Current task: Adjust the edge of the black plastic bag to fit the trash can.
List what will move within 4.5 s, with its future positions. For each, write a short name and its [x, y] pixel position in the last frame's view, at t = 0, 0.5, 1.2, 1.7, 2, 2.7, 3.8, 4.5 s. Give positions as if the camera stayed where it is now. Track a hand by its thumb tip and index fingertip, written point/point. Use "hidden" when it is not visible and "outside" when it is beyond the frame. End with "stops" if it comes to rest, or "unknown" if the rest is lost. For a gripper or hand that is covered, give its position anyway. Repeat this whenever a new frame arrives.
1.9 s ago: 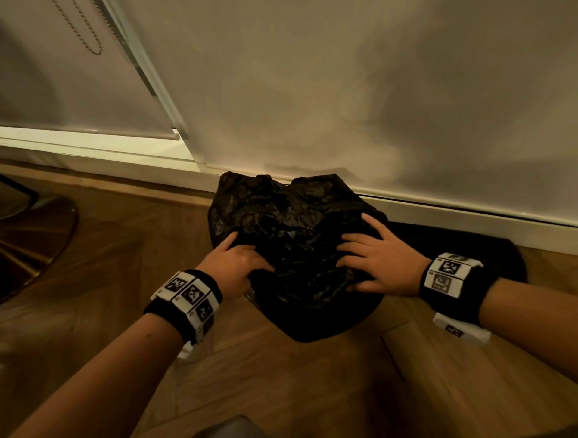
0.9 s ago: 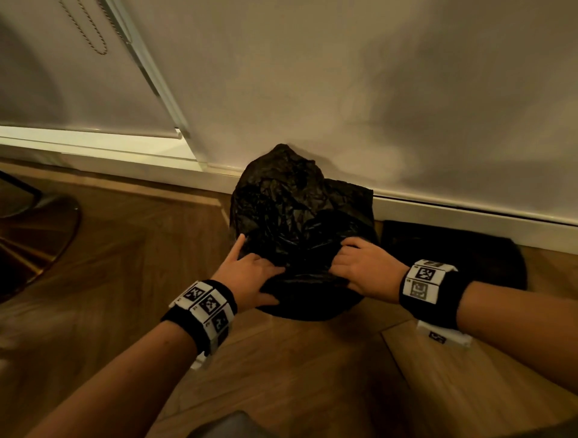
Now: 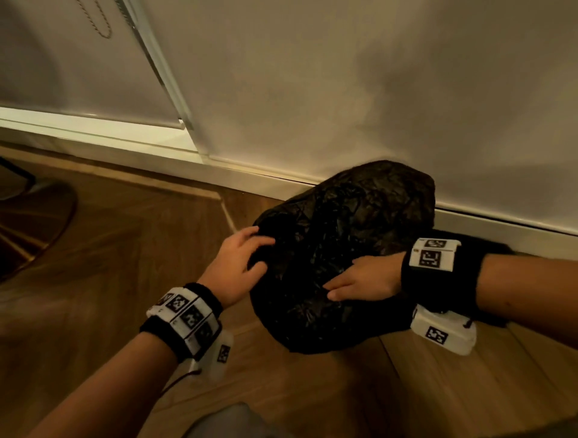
black plastic trash bag: [336, 253] [342, 274] [331, 233] [337, 244] [337, 240] [340, 238] [332, 238] [328, 261]
left hand: [270, 261]/[276, 242] [310, 254]/[304, 242] [267, 226]/[258, 212] [240, 299]/[259, 287] [288, 309]/[295, 280] [279, 294]/[294, 282] [301, 272]/[316, 265] [274, 271]/[305, 282]
right hand: [327, 294]/[323, 286] [345, 320]/[331, 304] [318, 272]/[308, 259] [360, 313]/[343, 295] [320, 317]/[314, 292] [340, 305]/[343, 301] [370, 283]/[349, 269] [396, 283]/[355, 248]

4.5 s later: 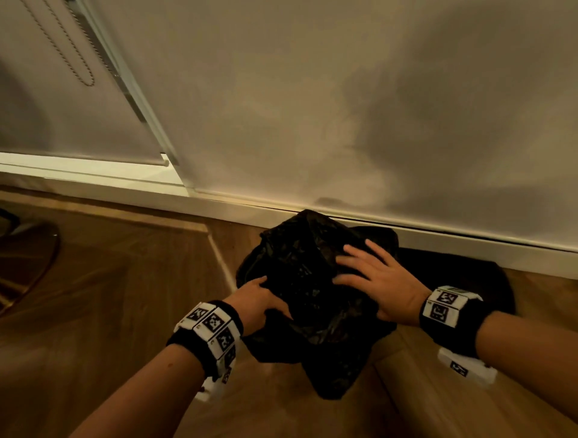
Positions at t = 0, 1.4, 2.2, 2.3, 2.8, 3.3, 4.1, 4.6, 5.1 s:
black plastic trash bag: [314, 294] [339, 348] [371, 356] [355, 348] [312, 285] [306, 269] [298, 271] [301, 268] [307, 252]
left hand: [259, 308]/[292, 317] [292, 291]/[287, 288] [329, 289]/[334, 272] [316, 285]/[321, 269] [273, 260]/[262, 247] [279, 288]/[289, 282] [254, 285]/[254, 268] [269, 303]/[272, 312] [281, 288]/[288, 291]
right hand: [386, 313]/[342, 279] [326, 308]/[322, 302] [354, 310]/[355, 309] [359, 307]/[353, 301] [319, 296]/[315, 286] [326, 285]/[330, 278] [320, 292]/[319, 269] [337, 293]/[331, 300] [339, 281]/[334, 279]

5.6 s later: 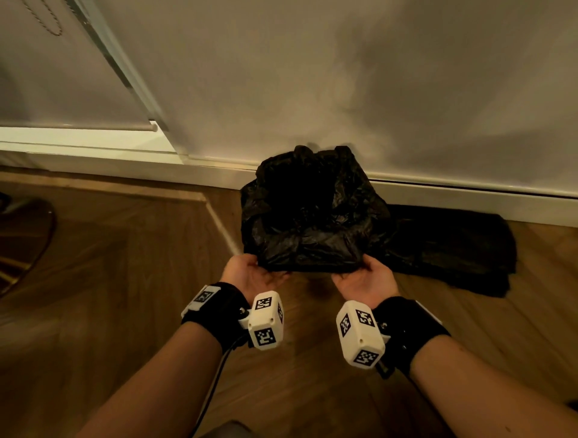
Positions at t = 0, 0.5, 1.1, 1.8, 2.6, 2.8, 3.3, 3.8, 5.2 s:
black plastic trash bag: [312, 211] [312, 210] [308, 209] [305, 206] [307, 202] [308, 202] [309, 200] [294, 209] [297, 204]
left hand: [259, 258]/[275, 251] [255, 248]/[267, 247] [253, 241]/[264, 238] [249, 241]/[266, 237] [320, 257]/[318, 217] [294, 239]/[292, 237] [293, 247]/[298, 240] [311, 252]/[316, 245] [257, 240]/[271, 238]
right hand: [359, 250]/[338, 244] [353, 240]/[335, 238] [371, 231]/[365, 229] [314, 248]/[306, 228] [323, 246]/[318, 227] [327, 244]/[335, 240] [332, 246]/[324, 237] [356, 231]/[340, 193] [342, 238]/[324, 239]

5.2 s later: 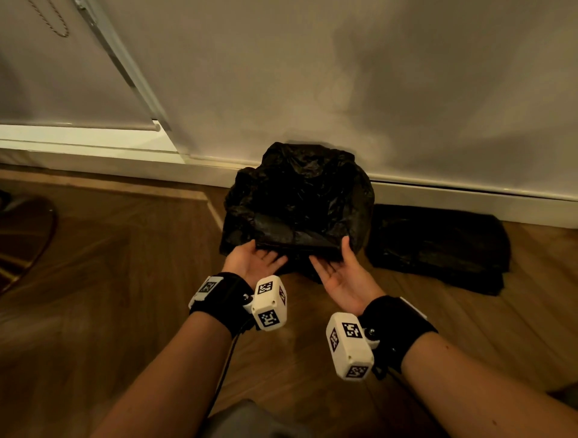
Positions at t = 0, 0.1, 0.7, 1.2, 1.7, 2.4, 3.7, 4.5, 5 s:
left hand: [260, 239]/[274, 237] [262, 233]/[276, 235] [260, 233]/[281, 241] [263, 232]/[286, 238] [258, 232]/[275, 231] [249, 215]/[280, 229] [298, 254]/[303, 253] [293, 256]/[293, 242] [264, 247]/[264, 249]
right hand: [343, 237]/[325, 238] [349, 235]/[323, 238] [356, 237]/[326, 243] [343, 238]/[334, 243] [347, 245]/[340, 239] [325, 225]/[326, 226] [352, 238]/[332, 235] [389, 217]/[395, 204] [305, 244]/[305, 236]

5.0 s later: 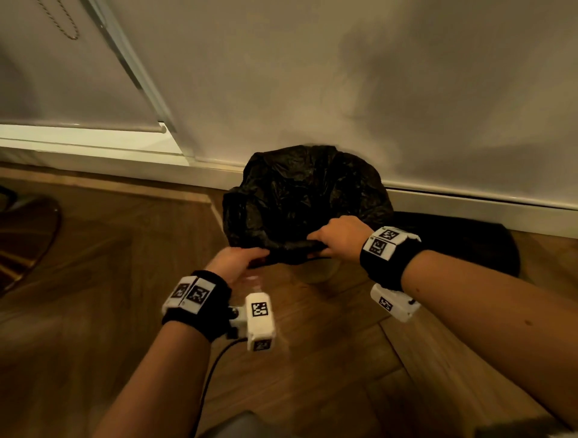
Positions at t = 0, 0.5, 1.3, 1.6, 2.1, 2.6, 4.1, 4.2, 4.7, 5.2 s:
black plastic trash bag: [305, 204] [312, 202] [283, 225] [289, 226] [292, 221] [295, 215] [299, 216] [296, 216] [293, 214] [294, 211]
left hand: [267, 252]/[267, 254] [306, 246]/[306, 239] [333, 265]/[325, 252] [284, 243]/[277, 266] [305, 237]/[299, 258] [299, 255]/[314, 272] [290, 259]/[307, 256] [287, 259]/[302, 256] [284, 259]/[299, 253] [272, 270]/[284, 276]
right hand: [309, 250]/[308, 241] [329, 251]/[321, 243] [329, 225]/[339, 237] [343, 201]/[355, 212] [366, 237]/[355, 249] [357, 242]/[339, 247] [357, 225]/[328, 236] [361, 228]/[326, 236] [310, 234]/[319, 199] [333, 244]/[312, 236]

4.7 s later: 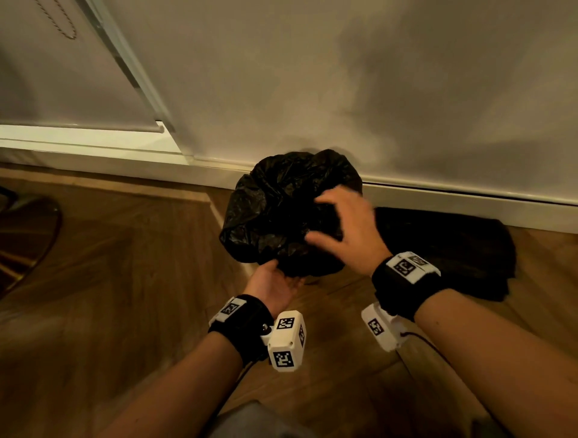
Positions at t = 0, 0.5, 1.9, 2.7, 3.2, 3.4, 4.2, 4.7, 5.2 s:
left hand: [283, 257]/[298, 250] [272, 268]/[283, 273] [296, 253]/[301, 244] [299, 259]/[303, 256] [312, 242]/[302, 226] [288, 242]/[279, 262] [261, 233]/[287, 238] [258, 238]/[290, 242] [243, 224]/[207, 203]
right hand: [309, 232]/[318, 197] [332, 241]/[310, 233] [351, 227]/[337, 227] [358, 227]/[331, 207] [351, 234]/[331, 245] [327, 230]/[318, 236] [344, 237]/[313, 246] [299, 272]/[295, 235] [309, 255]/[302, 245]

